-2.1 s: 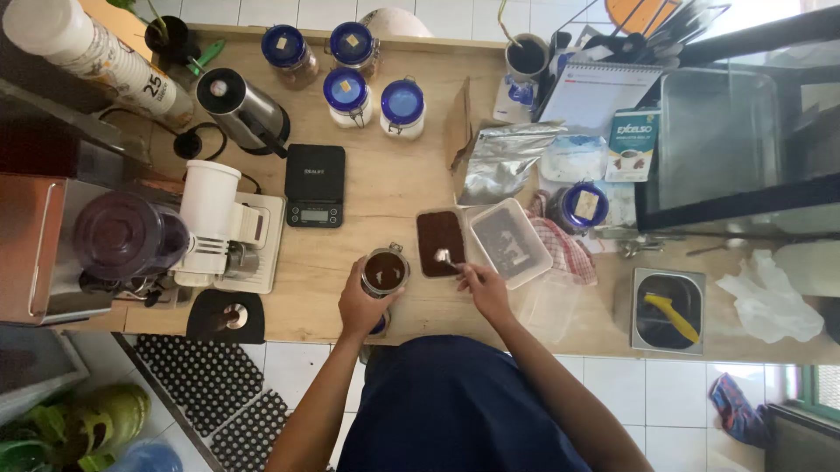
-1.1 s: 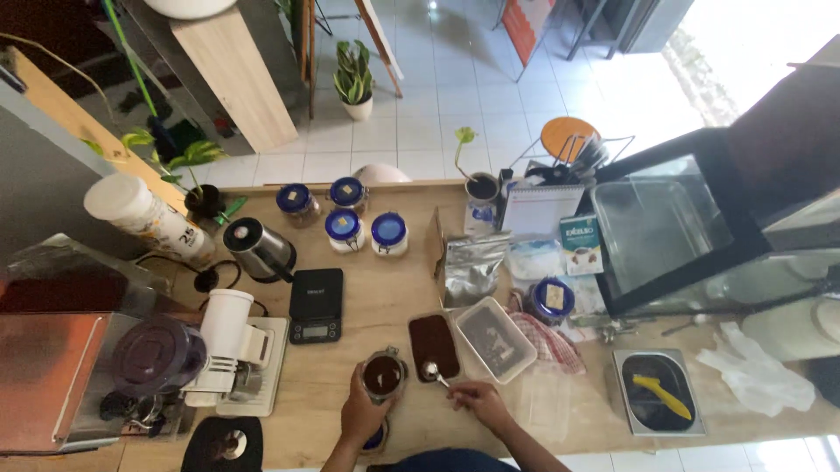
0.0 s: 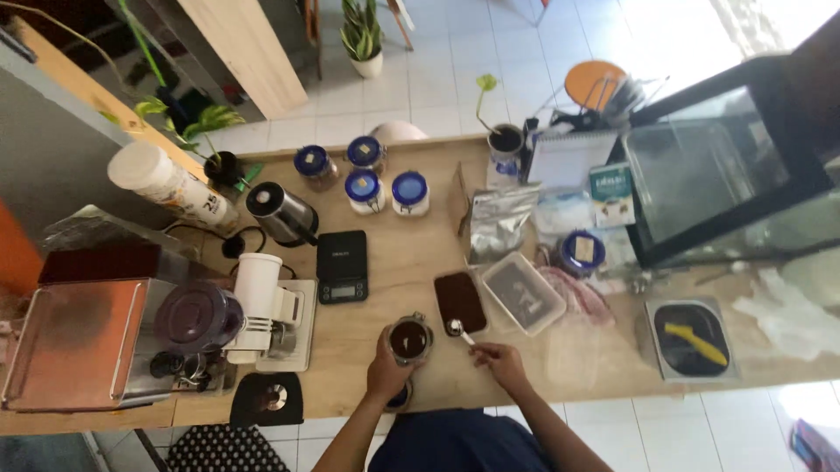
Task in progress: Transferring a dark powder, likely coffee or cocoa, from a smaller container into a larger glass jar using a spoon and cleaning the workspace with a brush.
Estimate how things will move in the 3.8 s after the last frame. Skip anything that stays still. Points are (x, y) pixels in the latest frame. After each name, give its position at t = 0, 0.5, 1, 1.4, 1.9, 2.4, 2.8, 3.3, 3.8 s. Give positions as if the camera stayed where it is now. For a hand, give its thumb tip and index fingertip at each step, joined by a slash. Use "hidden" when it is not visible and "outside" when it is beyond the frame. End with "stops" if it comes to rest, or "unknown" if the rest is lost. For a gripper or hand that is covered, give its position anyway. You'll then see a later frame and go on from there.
open glass jar of dark powder: (409, 340) (410, 335) (410, 333) (412, 337) (411, 337) (407, 338) (458, 330) (550, 325) (554, 332)
metal measuring spoon: (465, 336) (483, 328) (475, 349) (472, 361) (459, 360) (466, 350) (515, 350) (576, 328) (569, 326)
left hand: (423, 362)/(391, 326) (417, 358)/(393, 319) (413, 357)/(396, 314) (410, 363)/(398, 315) (413, 363)/(399, 316) (412, 363)/(398, 318) (456, 357)/(449, 308) (545, 357)/(536, 293) (547, 362)/(545, 304)
right hand: (481, 357)/(474, 352) (485, 351)/(486, 336) (474, 369)/(476, 356) (472, 385)/(472, 370) (454, 386)/(451, 375) (459, 371)/(457, 359) (524, 366)/(519, 356) (580, 342)/(579, 335) (573, 341)/(566, 324)

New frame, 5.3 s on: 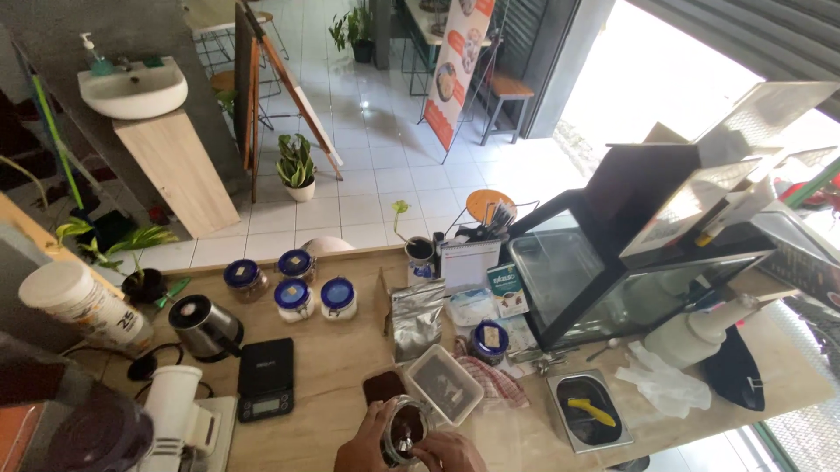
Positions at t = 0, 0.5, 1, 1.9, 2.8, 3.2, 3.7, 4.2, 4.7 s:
open glass jar of dark powder: (406, 429) (384, 434) (365, 427) (342, 404) (344, 417) (344, 414) (347, 413) (346, 412) (361, 416)
metal measuring spoon: (409, 450) (389, 442) (377, 442) (394, 400) (402, 387) (406, 390) (411, 397) (408, 389) (358, 416)
left hand: (409, 464)/(393, 404) outside/(373, 404) (360, 468)/(356, 399) (343, 433)/(335, 378) (349, 445)/(339, 390) (342, 445)/(337, 387) (348, 447)/(344, 388) (349, 447)/(341, 389) (357, 453)/(349, 390)
right hand: (416, 455)/(419, 454) (402, 439)/(388, 449) (397, 432)/(378, 442) (414, 403)/(405, 399) (403, 403)/(400, 393) (408, 411)/(407, 399) (411, 415)/(411, 404) (415, 412)/(413, 398) (375, 442)/(356, 429)

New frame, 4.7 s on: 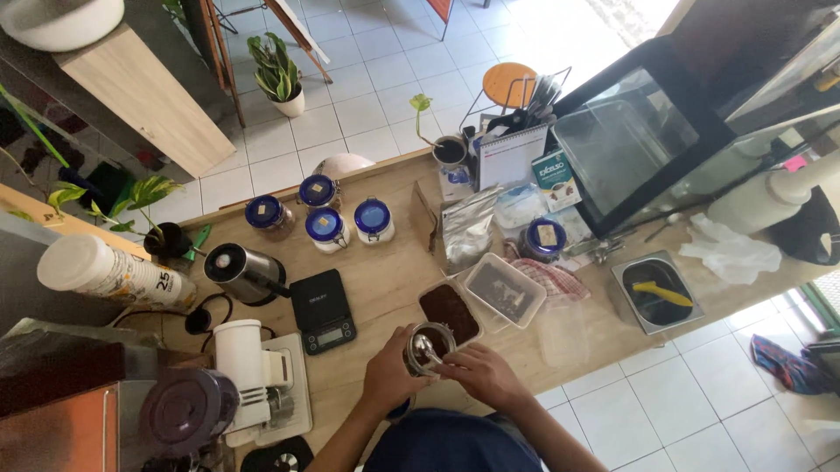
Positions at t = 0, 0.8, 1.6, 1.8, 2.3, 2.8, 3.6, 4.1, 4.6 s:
open glass jar of dark powder: (429, 349) (430, 345) (434, 333) (430, 333) (398, 334) (402, 338) (412, 336) stops
metal measuring spoon: (430, 353) (435, 338) (442, 337) (447, 331) (468, 301) (455, 288) (452, 304) (420, 346) (424, 345)
left hand: (434, 383)/(410, 327) (432, 378)/(418, 317) (436, 362)/(421, 308) (432, 363)/(417, 309) (410, 358)/(386, 314) (417, 359)/(393, 320) (418, 359)/(391, 322) (420, 357)/(388, 321) (417, 355)/(385, 322)
right hand: (452, 373)/(433, 365) (444, 349)/(446, 352) (462, 324)/(448, 330) (470, 319)/(456, 322) (485, 303)/(478, 299) (460, 305)/(455, 296) (461, 321)/(453, 309) (435, 363)/(427, 355) (441, 365)/(432, 355)

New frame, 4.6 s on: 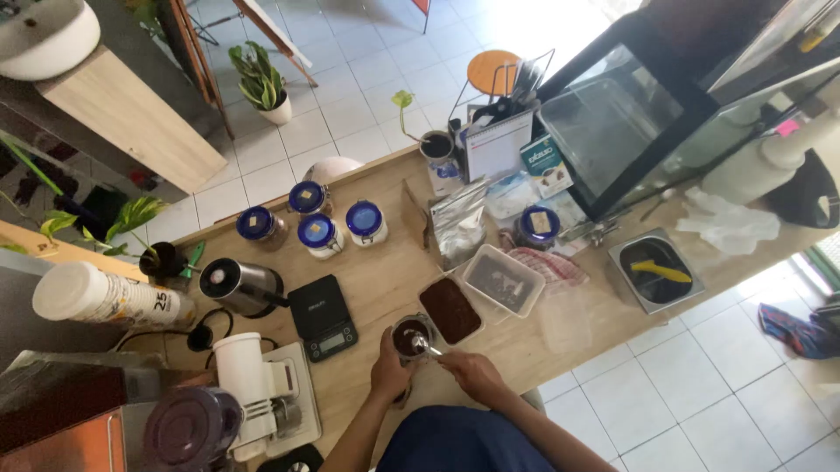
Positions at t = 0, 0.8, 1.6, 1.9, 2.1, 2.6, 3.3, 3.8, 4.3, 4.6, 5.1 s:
right hand: (447, 368)/(437, 358) (448, 372)/(436, 361) (447, 371)/(436, 360) (446, 366)/(433, 354) (438, 361)/(424, 349) (426, 357)/(429, 358) (422, 358)/(426, 355) (428, 352)/(433, 352) (438, 357)/(440, 355) stops

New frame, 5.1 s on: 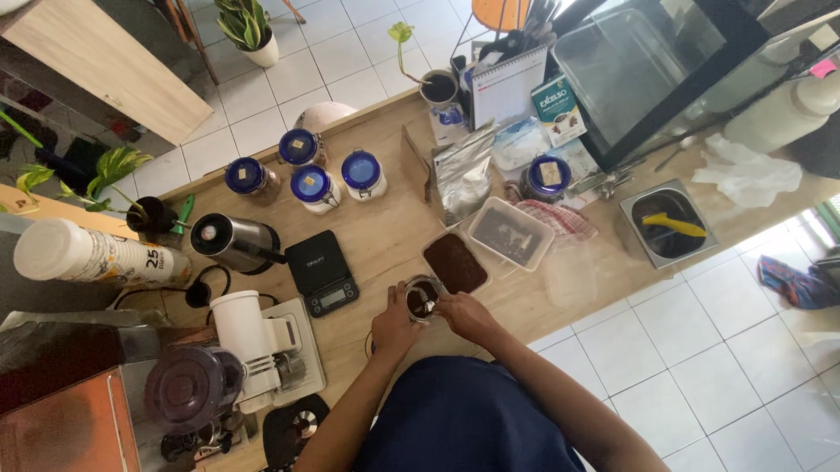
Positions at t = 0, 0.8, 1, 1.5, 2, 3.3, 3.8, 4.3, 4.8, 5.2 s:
metal measuring spoon: (430, 307) (431, 307) (431, 307) (430, 308) (426, 310) (445, 286) (466, 258) (464, 248) stops
left hand: (419, 322)/(400, 283) (421, 323)/(400, 284) (422, 323)/(400, 284) (422, 324)/(401, 285) (426, 326)/(403, 285) (423, 319)/(392, 274) (419, 319)/(390, 277) (426, 314)/(403, 276) (432, 319)/(413, 281) (436, 328)/(418, 286)
right hand: (435, 312)/(439, 315) (435, 312)/(436, 316) (433, 312)/(436, 316) (434, 313)/(435, 317) (437, 310)/(439, 318) (468, 275)/(456, 276) (486, 256)/(476, 256) (471, 260)/(465, 251) (470, 263)/(464, 253) (469, 267)/(464, 257)

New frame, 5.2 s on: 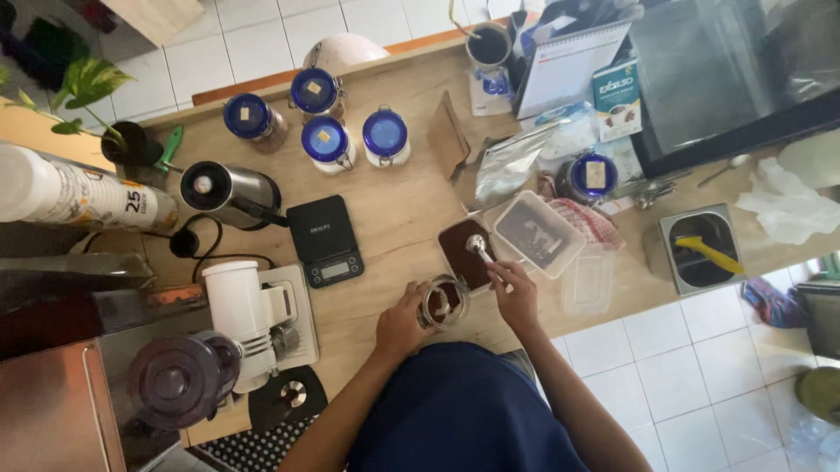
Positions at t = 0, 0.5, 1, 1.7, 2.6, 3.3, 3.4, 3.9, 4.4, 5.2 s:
open glass jar of dark powder: (442, 303) (431, 302) (425, 300) (427, 298) (436, 299) (398, 286) (397, 283) (402, 268) (386, 257) (386, 257)
metal measuring spoon: (483, 254) (483, 268) (480, 274) (476, 268) (445, 296) (400, 292) (398, 288) (401, 272) (385, 259) (385, 259)
left hand: (442, 328)/(429, 280) (439, 331)/(418, 282) (430, 328)/(409, 279) (434, 325)/(412, 274) (449, 331)/(419, 275) (414, 304)/(371, 278) (415, 301)/(369, 274) (427, 281)/(377, 260) (424, 299)/(384, 301) (500, 345)/(488, 321)
right hand: (490, 273)/(487, 263) (491, 287)/(486, 277) (488, 288)/(482, 280) (498, 264)/(492, 263) (458, 316)/(443, 318) (514, 343)/(500, 339) (522, 352)/(510, 341) (574, 349)/(562, 340) (690, 274)/(713, 257) (735, 258)/(729, 248)

